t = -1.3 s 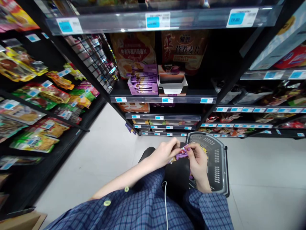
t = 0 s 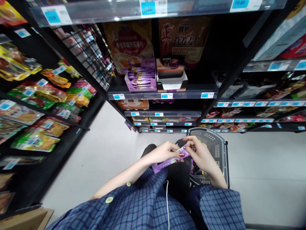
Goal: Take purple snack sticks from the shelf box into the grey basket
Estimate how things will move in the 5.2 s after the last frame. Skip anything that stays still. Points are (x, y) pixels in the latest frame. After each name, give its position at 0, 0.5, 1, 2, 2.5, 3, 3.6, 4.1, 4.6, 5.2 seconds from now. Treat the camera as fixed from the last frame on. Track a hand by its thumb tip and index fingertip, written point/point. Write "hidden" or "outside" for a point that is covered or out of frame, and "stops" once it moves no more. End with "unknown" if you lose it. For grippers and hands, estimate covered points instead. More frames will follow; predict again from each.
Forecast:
purple stick packet: (172, 158) (180, 157) (190, 144) (179, 141) (189, 145) (190, 143) (191, 144) (191, 143) (188, 147) (190, 153)
left hand: (184, 156)/(184, 160) (183, 160)/(185, 161) (177, 159)/(177, 160) (187, 140)/(185, 143) (178, 153)/(178, 154) (173, 146)/(176, 140) (168, 143)/(174, 140) (167, 138)/(172, 129) (166, 144)/(163, 139) (170, 153)/(174, 145)
right hand: (186, 146)/(182, 142) (194, 137)/(192, 139) (205, 126)/(206, 129) (194, 142)/(194, 142) (208, 137)/(208, 138) (214, 141)/(215, 142) (217, 144)/(214, 140) (218, 147)/(218, 143) (213, 159)/(215, 155) (215, 154)/(220, 147)

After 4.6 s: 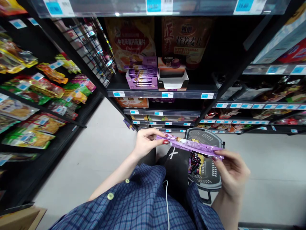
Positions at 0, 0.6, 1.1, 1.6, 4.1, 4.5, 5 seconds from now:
purple stick packet: (189, 145) (191, 151) (184, 143) (181, 148) (109, 130) (180, 168) (207, 201)
left hand: (167, 141)/(165, 137) (171, 150)/(175, 143) (192, 136)/(192, 137) (178, 130)/(179, 145) (102, 129)/(115, 127) (180, 165)/(181, 163) (203, 212)/(205, 205)
right hand: (213, 157)/(216, 153) (215, 152)/(220, 146) (199, 142)/(194, 138) (182, 162)/(183, 164) (183, 170)/(184, 168) (204, 191)/(202, 185) (227, 193)/(226, 192)

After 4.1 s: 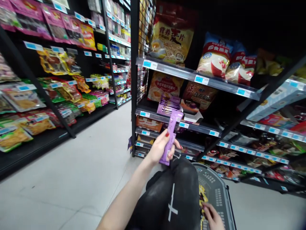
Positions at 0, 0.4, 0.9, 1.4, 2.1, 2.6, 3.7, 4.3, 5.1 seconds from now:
purple stick packet: (171, 136) (220, 185) outside (233, 206) (229, 205) (232, 209) (232, 213) (244, 223) (248, 224)
left hand: (171, 133)/(173, 136) (221, 181)/(218, 182) outside (218, 187)/(214, 185) (216, 185)/(213, 184) (214, 186)/(213, 185) (212, 186)/(215, 184) outside outside
right hand: (202, 204)/(199, 205) (236, 229)/(229, 225) (264, 221)/(262, 224) (265, 227)/(264, 226) (258, 226)/(257, 224) outside/(259, 229) outside (251, 202)/(252, 200) (258, 209)/(261, 206)

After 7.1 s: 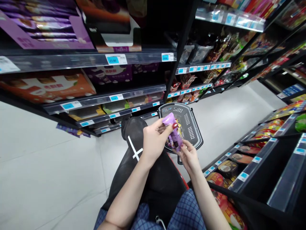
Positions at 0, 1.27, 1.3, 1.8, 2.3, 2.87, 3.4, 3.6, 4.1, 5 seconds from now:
purple stick packet: (174, 132) (187, 130) (187, 130) (189, 130) (187, 131) (192, 133) (191, 136) (191, 136) (188, 138) (192, 141)
left hand: (175, 124)/(175, 120) (171, 118)/(172, 117) (171, 119)/(172, 117) (172, 122)/(167, 110) (172, 122)/(172, 119) (174, 135)/(176, 129) (171, 133)/(170, 137) (171, 135)/(176, 138) (178, 139)/(175, 139) (172, 148)/(180, 140)
right hand: (182, 144)/(181, 141) (213, 135)/(212, 134) (213, 135)/(212, 134) (213, 133)/(213, 131) (211, 133)/(209, 132) (212, 143)/(217, 139) (211, 145)/(209, 142) (210, 144)/(207, 141) (202, 142)/(205, 144) (208, 140)/(220, 144)

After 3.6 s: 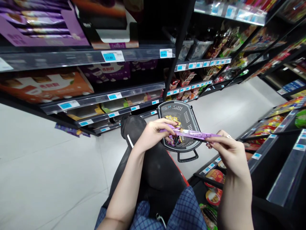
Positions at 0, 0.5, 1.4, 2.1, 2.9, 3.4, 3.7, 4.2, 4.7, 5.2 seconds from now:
purple stick packet: (190, 134) (188, 136) (191, 138) (205, 136) (198, 132) (198, 134) (196, 135) (191, 137) (190, 140) (187, 140)
left hand: (170, 133)/(175, 136) (178, 137)/(175, 137) (172, 146)/(180, 138) (178, 139)/(182, 128) (172, 128)/(175, 132) (178, 131)/(179, 129) (176, 133)/(179, 129) (175, 128)/(180, 129) (178, 136)/(179, 132) (173, 134)/(174, 135)
right hand: (210, 141)/(207, 139) (202, 139)/(205, 141) (208, 137)/(219, 142) (223, 137)/(237, 142) (217, 138)/(226, 140) (217, 139)/(230, 143) (212, 140)/(223, 142) (206, 147)/(206, 144) (201, 147)/(199, 142) (198, 147)/(196, 146)

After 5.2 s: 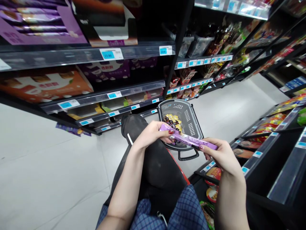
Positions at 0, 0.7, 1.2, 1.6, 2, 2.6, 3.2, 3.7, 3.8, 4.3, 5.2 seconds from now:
purple stick packet: (188, 139) (188, 145) (186, 144) (187, 149) (214, 136) (202, 140) (196, 137) (170, 132) (168, 131) (183, 127) (195, 131)
left hand: (174, 133)/(174, 134) (184, 153)/(181, 156) (189, 148)/(188, 152) (191, 161)/(188, 160) (176, 153)/(180, 154) (185, 150)/(188, 150) (181, 142)/(183, 140) (165, 115)/(167, 118) (162, 113)/(166, 116) (160, 110)/(167, 110) (172, 116)/(177, 118)
right hand: (199, 146)/(197, 145) (196, 144)/(199, 137) (191, 140)/(196, 135) (199, 138)/(201, 133) (224, 130)/(227, 128) (226, 133)/(220, 131) (219, 135)/(215, 133) (174, 148)/(172, 147) (173, 149)/(171, 147) (203, 143)/(202, 142) (216, 144)/(214, 142)

